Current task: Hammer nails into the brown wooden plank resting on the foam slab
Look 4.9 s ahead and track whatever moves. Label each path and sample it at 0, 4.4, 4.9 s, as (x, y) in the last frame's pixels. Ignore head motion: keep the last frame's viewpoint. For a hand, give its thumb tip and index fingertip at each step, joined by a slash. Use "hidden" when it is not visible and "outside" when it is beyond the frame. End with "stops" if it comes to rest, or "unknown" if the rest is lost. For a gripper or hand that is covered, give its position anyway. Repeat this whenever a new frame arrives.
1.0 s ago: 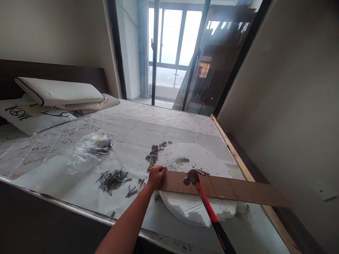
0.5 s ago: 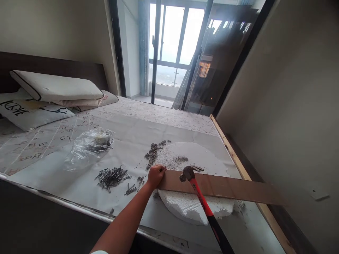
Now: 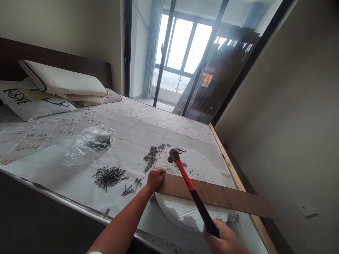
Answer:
left hand: (165, 173)/(166, 175) (172, 168)/(171, 173) (171, 169)/(170, 175)

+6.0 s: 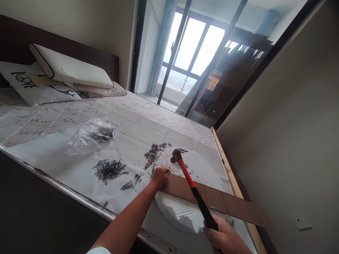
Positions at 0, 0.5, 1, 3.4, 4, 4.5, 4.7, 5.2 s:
red and black claw hammer: (193, 187) (188, 193) (193, 188) hidden (195, 218) (202, 216) (206, 217) (209, 214)
small dark nail: hidden hidden hidden hidden hidden hidden (132, 182) (164, 169)
left hand: (170, 171)/(169, 177) (169, 172)/(169, 177) (169, 172)/(169, 177) (147, 160)/(146, 163) (125, 185)/(126, 184) (127, 184)/(131, 182) (127, 184)/(132, 182) (165, 170)/(163, 161)

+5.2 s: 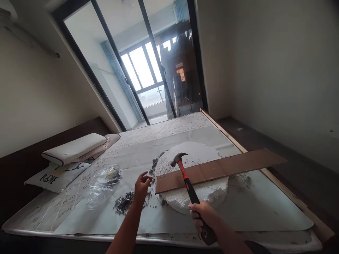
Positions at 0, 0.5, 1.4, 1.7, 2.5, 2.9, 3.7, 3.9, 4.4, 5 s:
red and black claw hammer: (191, 192) (196, 187) (194, 187) (194, 187) (193, 186) (193, 186) (182, 183) (179, 180) (178, 180) (180, 176)
small dark nail: (150, 179) (165, 170) (165, 173) (166, 174) (165, 173) (166, 174) (164, 176) stops
left hand: (150, 180)/(148, 173) (165, 169)/(165, 166) (166, 171)/(168, 174) (167, 173)/(168, 175) (167, 172)/(168, 174) (167, 173)/(168, 174) (166, 176)/(169, 178) stops
right hand: (188, 207)/(193, 209) (193, 204)/(200, 209) (194, 206)/(203, 214) (195, 205)/(204, 215) (193, 202)/(204, 212) (193, 203)/(204, 212) (190, 209)/(201, 213) (188, 207)/(198, 211) (189, 208)/(197, 209) (192, 206)/(198, 207)

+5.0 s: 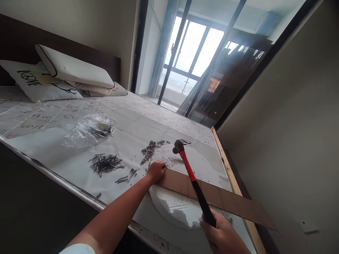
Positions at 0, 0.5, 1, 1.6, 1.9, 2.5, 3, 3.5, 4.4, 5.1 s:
red and black claw hammer: (194, 182) (187, 190) (189, 187) (185, 200) (187, 205) (189, 204) (189, 202) (191, 201) (197, 200) (199, 201)
small dark nail: hidden hidden hidden hidden hidden (133, 164) (166, 168) (172, 169) (172, 168) (172, 166)
left hand: (166, 169)/(166, 171) (165, 169)/(167, 167) (158, 160)/(159, 158) (137, 161)/(137, 159) (121, 176)/(124, 173) (133, 167)/(135, 163) (169, 169)/(168, 169) (172, 169)/(171, 167) (173, 168)/(173, 167) (176, 167)/(174, 166)
right hand: (198, 223)/(204, 228) (193, 228)/(200, 232) (193, 228)/(198, 230) (182, 231)/(185, 234) (184, 235)/(186, 237) (186, 232)/(187, 233) (187, 232)/(188, 231) (188, 230)/(190, 229) (198, 230)/(200, 241) (200, 232)/(202, 240)

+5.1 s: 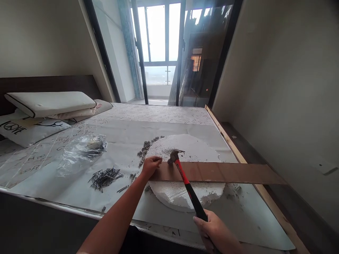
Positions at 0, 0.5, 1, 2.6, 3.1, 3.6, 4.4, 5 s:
red and black claw hammer: (189, 186) (189, 188) hidden (185, 168) hidden hidden (183, 167) (181, 174)
left hand: (163, 160)/(163, 160) (161, 168)/(164, 167) stops
right hand: (192, 215)/(198, 221) (191, 224)/(200, 229) unknown

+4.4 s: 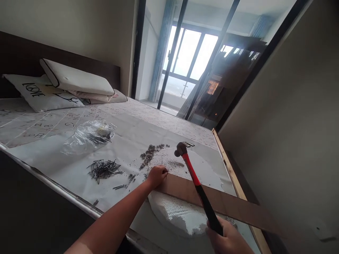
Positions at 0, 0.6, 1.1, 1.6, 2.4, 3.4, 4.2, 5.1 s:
red and black claw hammer: (198, 185) (193, 192) (193, 190) (192, 199) (189, 214) (192, 215) (194, 214) (200, 208)
small dark nail: hidden hidden hidden hidden hidden hidden (152, 170) (172, 171)
left hand: (167, 174)/(168, 175) (167, 175)/(168, 175) (167, 174)/(168, 175) (161, 169)/(163, 166) (114, 184)/(116, 184) (119, 189)/(124, 187) (153, 168)/(153, 168) (174, 171)/(174, 172)

